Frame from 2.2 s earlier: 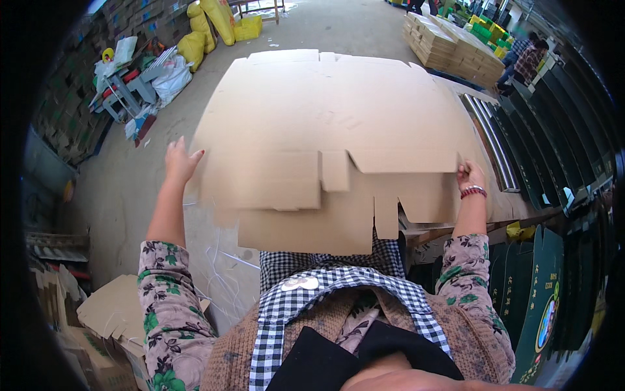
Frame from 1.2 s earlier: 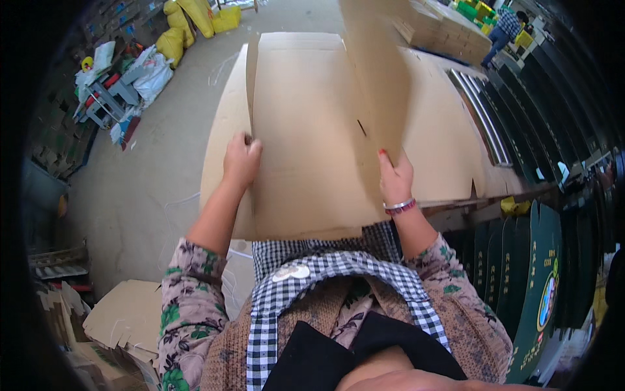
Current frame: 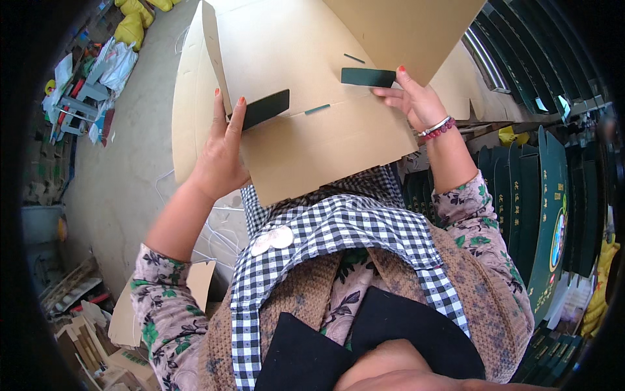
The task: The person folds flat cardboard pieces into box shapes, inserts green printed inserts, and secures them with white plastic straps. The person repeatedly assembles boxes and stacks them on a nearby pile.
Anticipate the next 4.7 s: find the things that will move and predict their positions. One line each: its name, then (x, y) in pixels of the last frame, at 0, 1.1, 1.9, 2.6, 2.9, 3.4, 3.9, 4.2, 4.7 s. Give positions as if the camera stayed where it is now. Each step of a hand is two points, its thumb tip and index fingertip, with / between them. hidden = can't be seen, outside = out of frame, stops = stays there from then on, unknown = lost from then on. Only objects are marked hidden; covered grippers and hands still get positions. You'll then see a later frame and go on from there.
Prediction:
green printed cardboard box: (303, 64) (297, 52) (296, 17) (280, 80) (308, 58) (312, 58) (309, 52) (305, 42) (305, 50)
left hand: (252, 152)/(245, 99) (264, 120)/(264, 115) (325, 157)/(347, 135) (194, 66)/(215, 50) (239, 77)/(242, 70) (298, 152)/(292, 102) (278, 86)/(260, 89) (280, 66)/(265, 64) (278, 114)/(280, 106)
right hand: (404, 67)/(391, 67) (353, 100)/(351, 95) (294, 71)/(298, 61) (382, 133)/(371, 112) (395, 102)/(400, 95) (388, 73)/(396, 73) (387, 85)/(377, 81) (373, 69)/(388, 50) (364, 114)/(360, 107)

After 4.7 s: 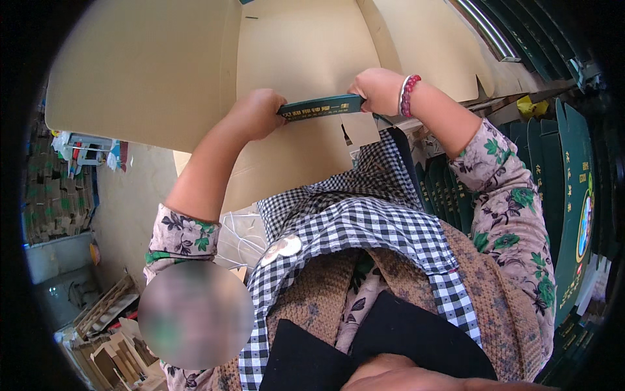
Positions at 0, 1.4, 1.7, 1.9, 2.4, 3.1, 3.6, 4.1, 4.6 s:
green printed cardboard box: (293, 54) (417, 33) (551, 90) (580, 165) (600, 219) stops
green printed cardboard box: (293, 156) (293, 156) (293, 156) (293, 156) (293, 156) (312, 66) (287, 76) (260, 86) (267, 74)
right hand: (366, 108)/(361, 101) (516, 161)/(536, 115) (580, 232)/(601, 206) (572, 301)/(579, 284) (546, 227)/(551, 209) (510, 81)/(517, 78) (506, 79)/(497, 69) (384, 59)/(378, 39) (413, 27)/(392, 23)

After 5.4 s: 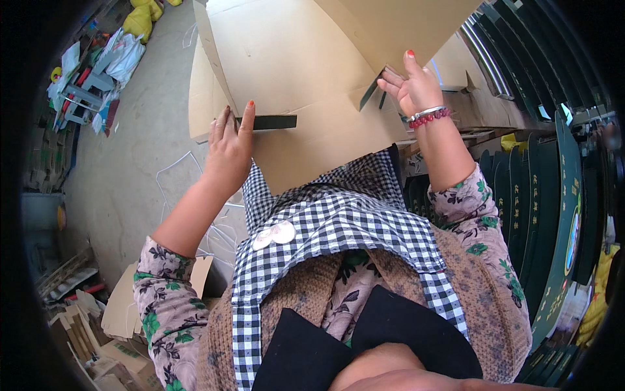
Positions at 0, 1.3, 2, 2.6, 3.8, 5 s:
green printed cardboard box: (303, 68) (301, 62) (306, 38) (287, 41) (302, 8) (362, 43)
left hand: (240, 142)/(250, 103) (241, 142)/(254, 101) (239, 63)/(224, 74) (257, 110)/(256, 102) (312, 133)/(333, 112) (280, 60)/(283, 53)
right hand: (408, 49)/(396, 55) (386, 58)/(378, 62) (387, 55)/(387, 58) (368, 107)/(374, 95) (312, 62)/(310, 59) (405, 82)/(410, 81)

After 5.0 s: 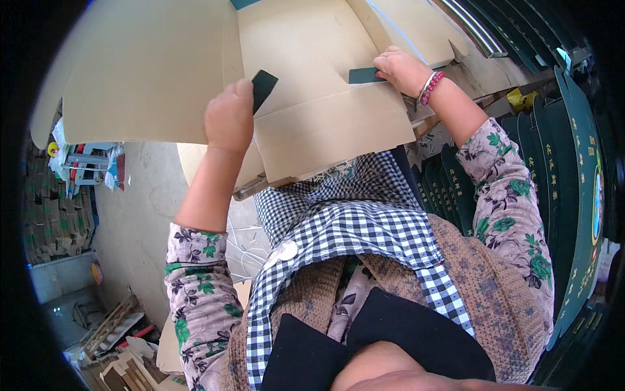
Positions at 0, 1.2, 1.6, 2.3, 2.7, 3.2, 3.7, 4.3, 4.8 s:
green printed cardboard box: (298, 68) (278, 68) (274, 61) (272, 73) (270, 82) (290, 82) (351, 45) (577, 140) (581, 194)
left hand: (247, 98)/(248, 90) (218, 125)/(216, 124) (226, 113)/(224, 121) (254, 154)/(253, 148) (174, 129)/(162, 111) (180, 123)/(158, 109) unknown
right hand: (379, 74)/(384, 71) (329, 119)/(327, 103) (331, 87)/(337, 75) (340, 134)/(335, 125) (265, 208)/(235, 168) (411, 100)/(404, 69) (449, 129)/(457, 91) (591, 290)/(595, 264) (556, 319)/(559, 313)

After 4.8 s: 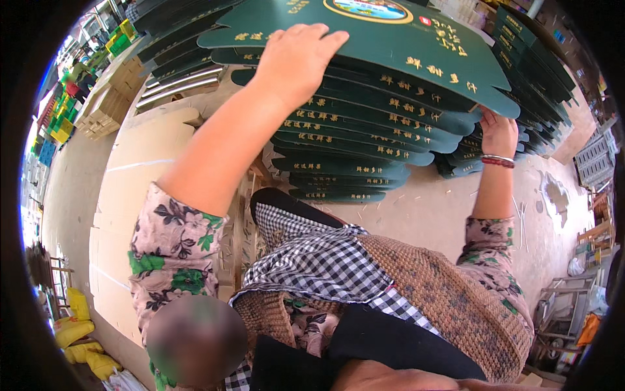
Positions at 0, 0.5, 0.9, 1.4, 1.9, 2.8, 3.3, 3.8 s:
green printed cardboard box: (376, 39) (350, 25) (350, 25) (350, 25) (350, 25) hidden hidden hidden
stack of folded green boxes: (356, 137) (356, 137) (356, 137) (356, 137) (356, 137) (388, 134) (374, 129) (402, 137)
left hand: (325, 49)/(341, 31) (206, 181)/(212, 146) (218, 222)/(206, 199) (244, 225)/(232, 208) (229, 242)/(221, 223) unknown
right hand: (497, 105)/(492, 98) (516, 125)/(531, 127) (395, 78)/(396, 37) (415, 56)/(421, 41) (422, 49)/(428, 33) (406, 160)/(382, 161) (365, 139)/(390, 122) (408, 150)/(391, 140)

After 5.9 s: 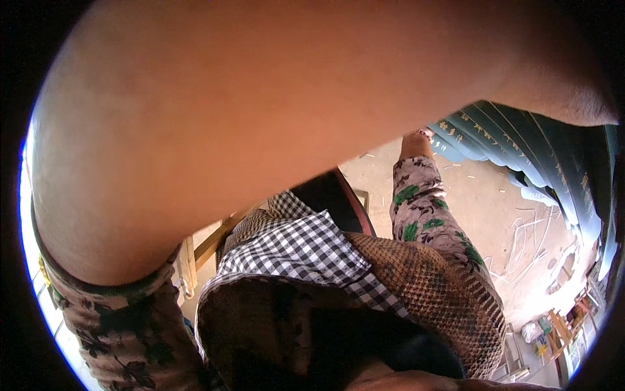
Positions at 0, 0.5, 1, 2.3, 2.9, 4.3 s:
stack of folded green boxes: (518, 147) (520, 166) (526, 155) outside stops
right hand: (433, 127)/(418, 115) (414, 133)/(402, 124) (395, 124)/(383, 121) (148, 107)/(147, 74) unknown

